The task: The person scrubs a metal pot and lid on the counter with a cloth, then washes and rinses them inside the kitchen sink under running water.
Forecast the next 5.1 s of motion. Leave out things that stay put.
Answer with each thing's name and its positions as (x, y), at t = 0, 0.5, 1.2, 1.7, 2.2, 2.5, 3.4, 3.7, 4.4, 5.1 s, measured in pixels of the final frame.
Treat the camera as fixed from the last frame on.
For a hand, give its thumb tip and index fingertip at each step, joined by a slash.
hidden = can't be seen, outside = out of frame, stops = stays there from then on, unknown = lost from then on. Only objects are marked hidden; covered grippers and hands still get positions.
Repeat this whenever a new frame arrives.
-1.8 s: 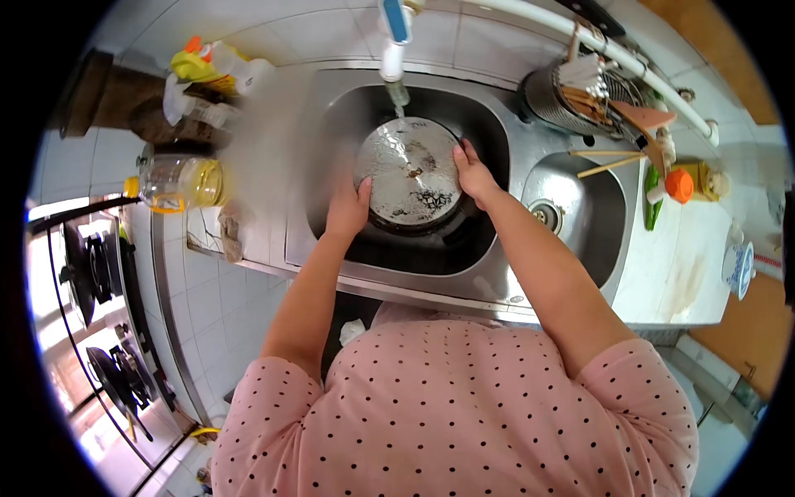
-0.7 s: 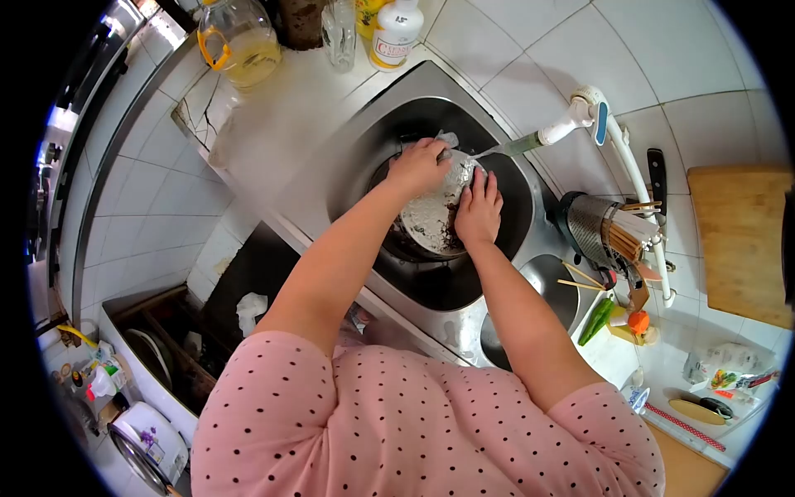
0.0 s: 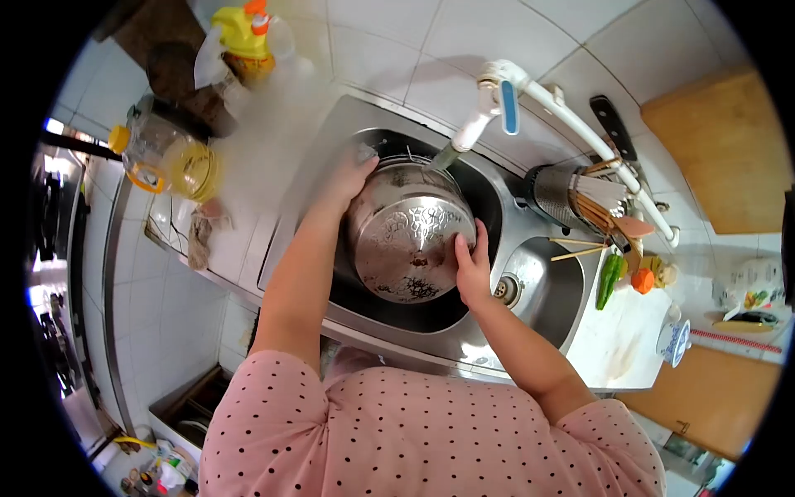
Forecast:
stainless steel pot: (410, 232) (417, 237) (424, 247) (422, 248) (420, 247) (412, 248) (399, 245) (407, 248) (429, 253) (432, 260)
gray dishcloth: (363, 155) (418, 152) (424, 204) (400, 190) (391, 188) (427, 184) (404, 176) (422, 189) (394, 182) (418, 181)
left hand: (378, 159)/(364, 145) (427, 167)/(424, 152) (424, 223)/(432, 209) (405, 222)/(398, 189) (404, 210)/(387, 182) (427, 208)/(414, 181) (399, 207)/(396, 167) (417, 216)/(415, 172) (410, 179)/(393, 175) (425, 192)/(420, 183)
right hand: (461, 238)/(475, 223) (482, 189)/(475, 200) (466, 196)/(461, 207) (466, 196)/(462, 207) (462, 193)/(454, 202) (452, 193)/(443, 201) (445, 194)/(436, 203) (453, 196)/(443, 204) (488, 247)/(476, 247) (479, 205)/(464, 193)

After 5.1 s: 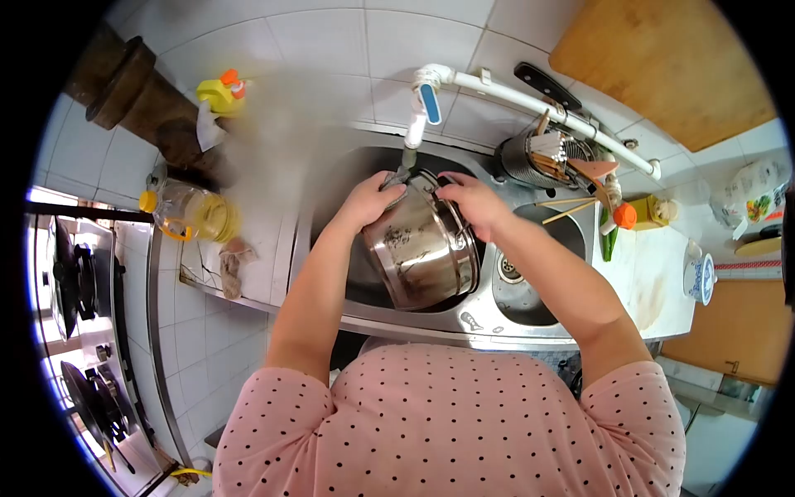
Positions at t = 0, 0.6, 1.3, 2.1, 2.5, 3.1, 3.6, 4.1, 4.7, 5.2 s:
stainless steel pot: (419, 242) (409, 237) (398, 236) (410, 222) (419, 224) (398, 217) (404, 219) (408, 229) (400, 223) (396, 219)
gray dishcloth: (395, 181) (400, 205) (372, 180) (396, 165) (404, 181) (417, 206) (390, 184) (370, 188) (381, 184) (427, 213)
left hand: (401, 189)/(398, 183) (407, 221)/(393, 192) (382, 177)/(368, 175) (419, 192)/(394, 162) (427, 182)/(401, 162) (423, 224)/(422, 202) (402, 201)/(400, 182) (373, 198)/(368, 183) (394, 199)/(377, 180) (433, 227)/(420, 190)
right hand: (436, 186)/(430, 181) (466, 264)/(459, 226) (434, 225)/(446, 234) (443, 199)/(452, 212) (444, 198)/(450, 209) (453, 209)/(448, 220) (462, 210)/(461, 223) (437, 190)/(426, 204) (438, 218)/(440, 230) (438, 208)/(439, 219)

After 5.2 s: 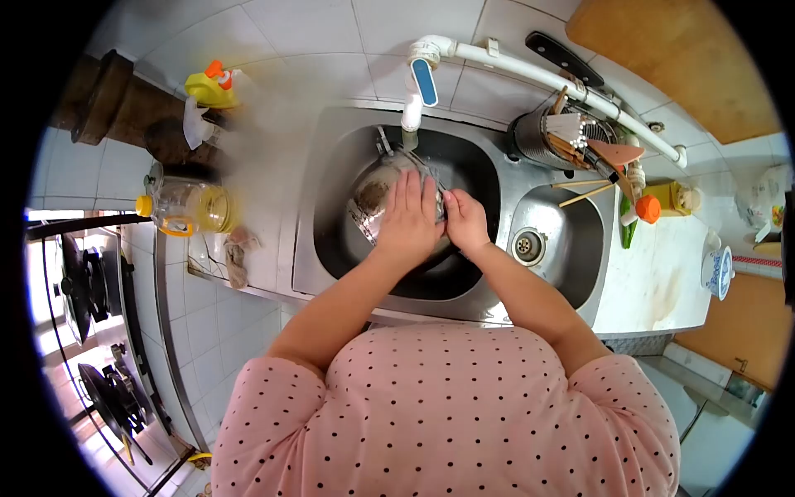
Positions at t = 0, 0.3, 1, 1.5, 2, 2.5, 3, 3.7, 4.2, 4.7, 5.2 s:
stainless steel pot: (400, 205) (409, 209) (410, 213) (448, 212) (435, 205) (422, 206) (425, 202) (433, 205) (430, 208) (423, 204) (424, 204)
gray dishcloth: (432, 199) (422, 200) (399, 203) (437, 176) (432, 173) (407, 141) (401, 145) (406, 146) (409, 147) (425, 163) (419, 159)
left hand: (440, 214)/(424, 174) (368, 172)/(356, 170) (417, 233)/(410, 202) (440, 202)/(440, 176) (442, 199)/(439, 175) (412, 163)/(413, 150) (392, 161)/(413, 153) (380, 171)/(378, 171) (403, 144)/(402, 142) (432, 186)/(421, 158) (369, 230)/(368, 238)
right hand: (445, 192)/(446, 203) (456, 189)/(458, 202) (408, 150)/(418, 157) (497, 168)/(492, 175) (471, 160)/(469, 168) (465, 160)/(464, 166) (464, 158)/(462, 168) (482, 166)/(477, 168) (493, 176)/(484, 177) stops

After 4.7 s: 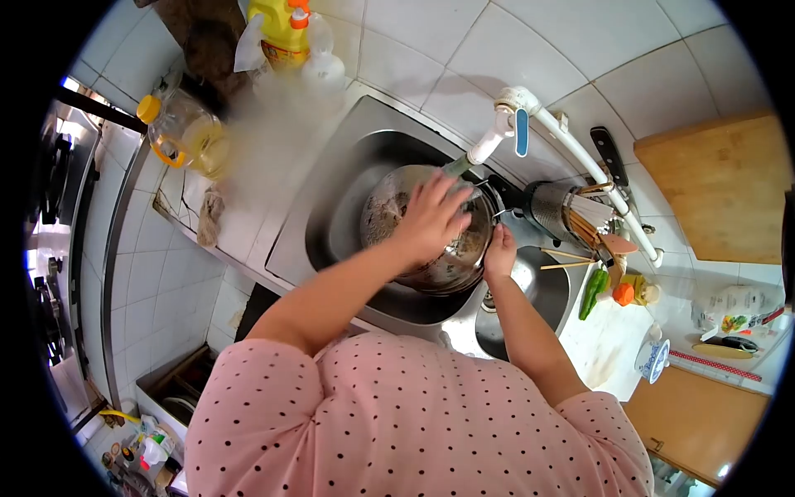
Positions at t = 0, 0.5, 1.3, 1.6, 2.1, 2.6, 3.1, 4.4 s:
stainless steel pot: (431, 229) (427, 228) (446, 250) (444, 257) (422, 228) (419, 220) (423, 220) (434, 255)
gray dishcloth: (455, 193) (449, 186) (441, 177) (435, 165) (398, 147) (518, 176) (510, 125) (493, 109)
left hand: (458, 217)/(457, 188) (370, 235)/(359, 241) (453, 169)/(452, 170) (459, 156)/(451, 174) (423, 112)/(415, 105) (569, 32)/(543, 58) (509, 64)/(495, 59) (437, 233)/(420, 210)
right hand: (499, 225)/(490, 222) (496, 223)/(489, 222) (505, 261)/(492, 260) (502, 267)/(489, 265) (482, 214)/(471, 219) (477, 204)/(468, 211) (480, 204)/(471, 210) (418, 284)/(424, 281)

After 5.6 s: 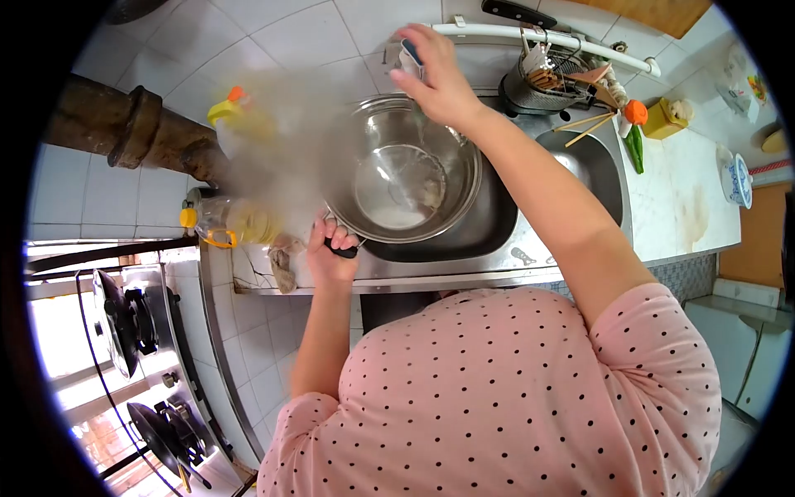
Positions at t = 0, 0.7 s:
stainless steel pot: (401, 170) (435, 169)
left hand: (316, 220)/(321, 208) (375, 203)/(379, 206)
right hand: (400, 74)/(409, 37) (486, 127)/(489, 115)

